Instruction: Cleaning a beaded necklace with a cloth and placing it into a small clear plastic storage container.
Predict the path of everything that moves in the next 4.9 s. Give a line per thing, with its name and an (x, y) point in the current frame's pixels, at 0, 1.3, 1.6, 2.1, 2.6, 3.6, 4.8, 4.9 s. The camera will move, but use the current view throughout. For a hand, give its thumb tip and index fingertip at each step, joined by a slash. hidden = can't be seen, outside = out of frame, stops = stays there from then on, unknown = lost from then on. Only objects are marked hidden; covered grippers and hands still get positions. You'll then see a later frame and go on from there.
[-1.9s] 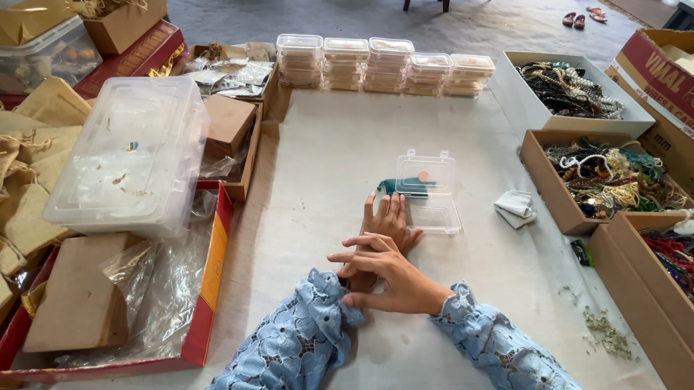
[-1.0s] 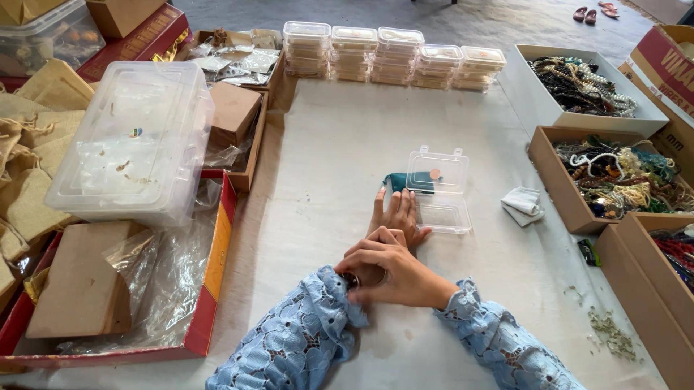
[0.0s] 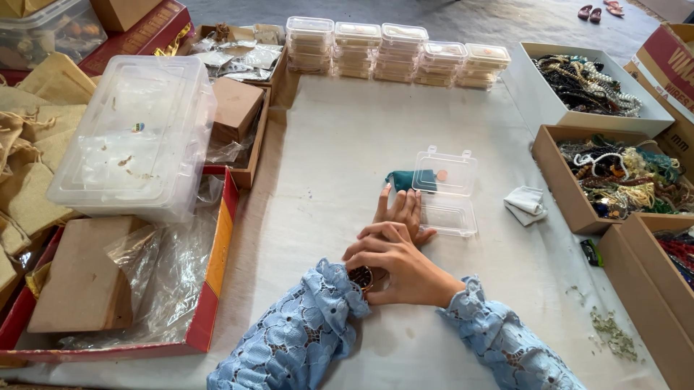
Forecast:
teal fabric pouch: (412, 181) (412, 181) (412, 181) (412, 181) (410, 184) (418, 181) (439, 199) (439, 204)
left hand: (434, 233)/(412, 190) (431, 228)/(412, 189) (431, 229)/(414, 189) (429, 231)/(406, 180) (401, 173)/(392, 164) (404, 183)/(400, 163) (423, 194)/(432, 183) (423, 199)/(432, 187)
right hand: (368, 298)/(347, 270) (459, 194)/(472, 170) (459, 194)/(471, 169) (457, 196)/(471, 171) (456, 196)/(469, 171) (461, 192)/(472, 168) stops

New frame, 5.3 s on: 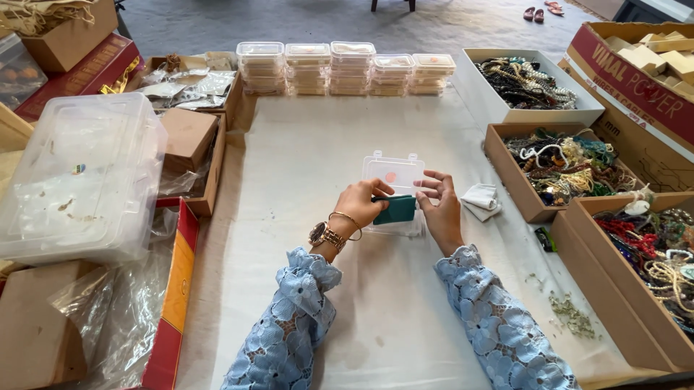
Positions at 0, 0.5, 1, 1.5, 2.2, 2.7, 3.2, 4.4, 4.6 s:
left hand: (385, 203)/(391, 191) (382, 204)/(390, 200) (361, 202)/(363, 197) (365, 168)/(358, 161) (371, 174)/(360, 178) (368, 195)/(364, 176) (364, 210)/(365, 188) (369, 206)/(362, 184) (372, 218)/(368, 188)
right hand: (419, 193)/(426, 173) (418, 193)/(427, 171) (419, 194)/(427, 172) (416, 194)/(425, 172) (432, 178)/(423, 183) (422, 196)/(410, 185) (411, 209)/(402, 188) (462, 201)/(479, 194) (464, 202)/(478, 187)

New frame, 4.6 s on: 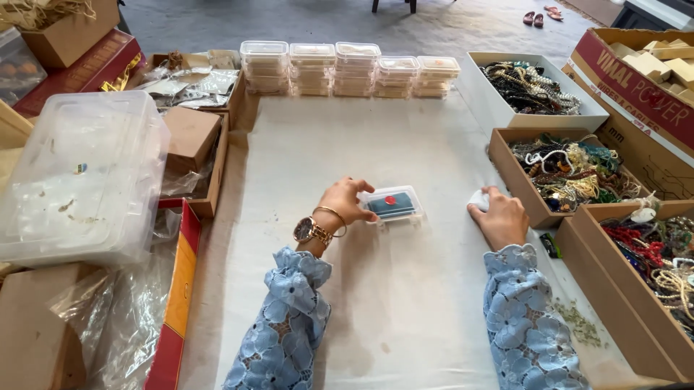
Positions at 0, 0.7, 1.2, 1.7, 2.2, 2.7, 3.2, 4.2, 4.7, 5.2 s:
small clear hinged plastic box with red sticker: (390, 205) (403, 205) (398, 207) (399, 206) (397, 206) (405, 204) (406, 202) (398, 204) stops
small white cloth: (479, 200) (418, 195) (407, 197) (414, 196) (411, 195) (386, 207) (389, 204) (410, 197) (416, 205) (410, 195)
left hand: (375, 219)/(372, 189) (392, 222)/(373, 169) (388, 223)/(373, 171) (389, 224)/(376, 173) stops
right hand: (467, 206)/(482, 191) (428, 201)/(417, 188) (411, 213)/(404, 189) (418, 209)/(406, 189) (414, 209)/(405, 190) (396, 221)/(384, 200) (399, 220)/(386, 199) (410, 208)/(404, 189) (427, 206)/(417, 205) (420, 205)/(407, 191)

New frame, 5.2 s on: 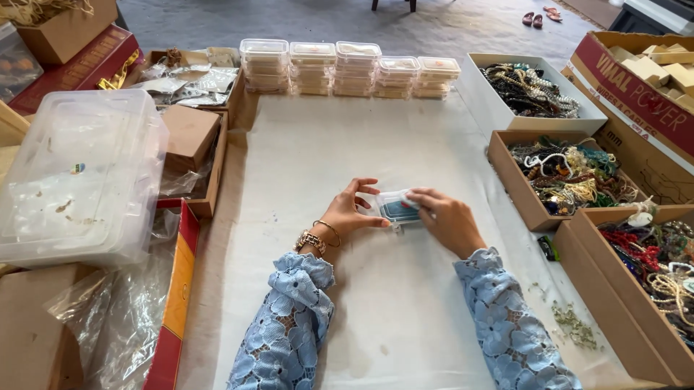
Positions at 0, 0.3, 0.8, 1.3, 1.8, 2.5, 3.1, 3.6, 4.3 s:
small white cloth: (410, 199) (389, 212) (408, 212) (414, 198) (411, 194) (412, 216) (397, 217) (424, 216) (486, 231)
left hand: (388, 227)/(375, 182) (387, 227)/(375, 183) (389, 229)/(376, 184) (390, 229)/(377, 185) (390, 229)/(378, 185) (389, 229)/(377, 184) (389, 230)/(379, 189) (389, 228)/(379, 191) (387, 232)/(385, 203)
right hand: (420, 210)/(407, 196) (401, 220)/(387, 205) (422, 213)/(414, 214) (426, 208)/(411, 196) (424, 209)/(410, 193) (420, 216)/(417, 218) (407, 221)/(396, 214) (432, 224)/(418, 213) (407, 232)/(403, 204)

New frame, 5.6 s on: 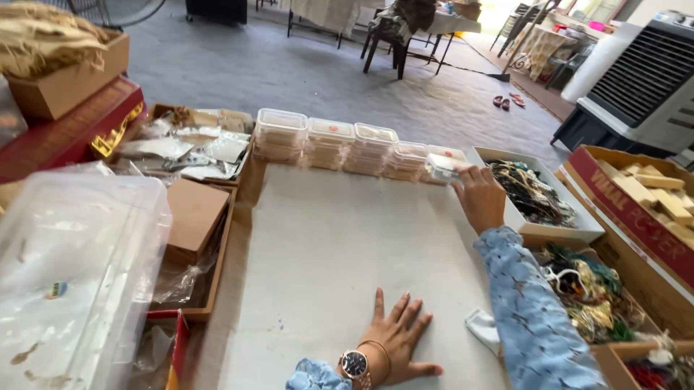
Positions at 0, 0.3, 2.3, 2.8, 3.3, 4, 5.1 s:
small clear hinged plastic box with red sticker: (447, 167) (441, 149) (619, 170) stops
teal fabric pouch: (446, 170) (438, 153) (622, 173) stops
left hand: (442, 372)/(427, 313) (440, 369)/(430, 311) outside/(491, 353) outside/(499, 368) outside/(484, 355) outside/(487, 367) outside/(491, 363)
right hand: (453, 187)/(457, 170) (441, 162)/(444, 149) outside outside outside outside outside

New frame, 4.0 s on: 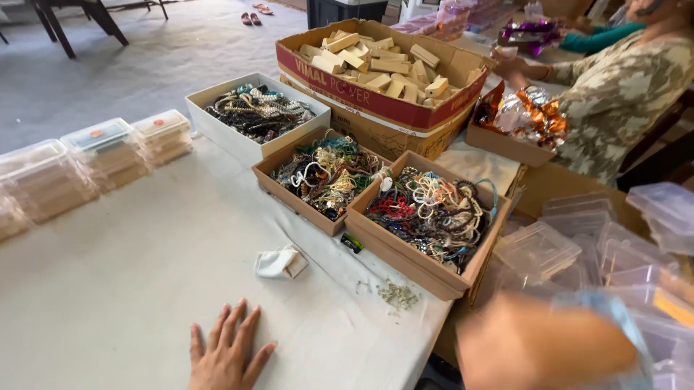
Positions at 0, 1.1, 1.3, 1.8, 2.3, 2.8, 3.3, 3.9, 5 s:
cream beaded necklace: (429, 192) (429, 192) (423, 189) (426, 188) (426, 188) (426, 188) (426, 188) (420, 191) (415, 185)
right hand: (477, 372)/(484, 361) (467, 242)/(462, 234) (430, 220)/(420, 212) (458, 233)/(456, 228) (425, 211)/(420, 208) (423, 216)/(421, 212) (417, 227)/(416, 218) (438, 184)/(434, 181) (421, 219)/(413, 217)

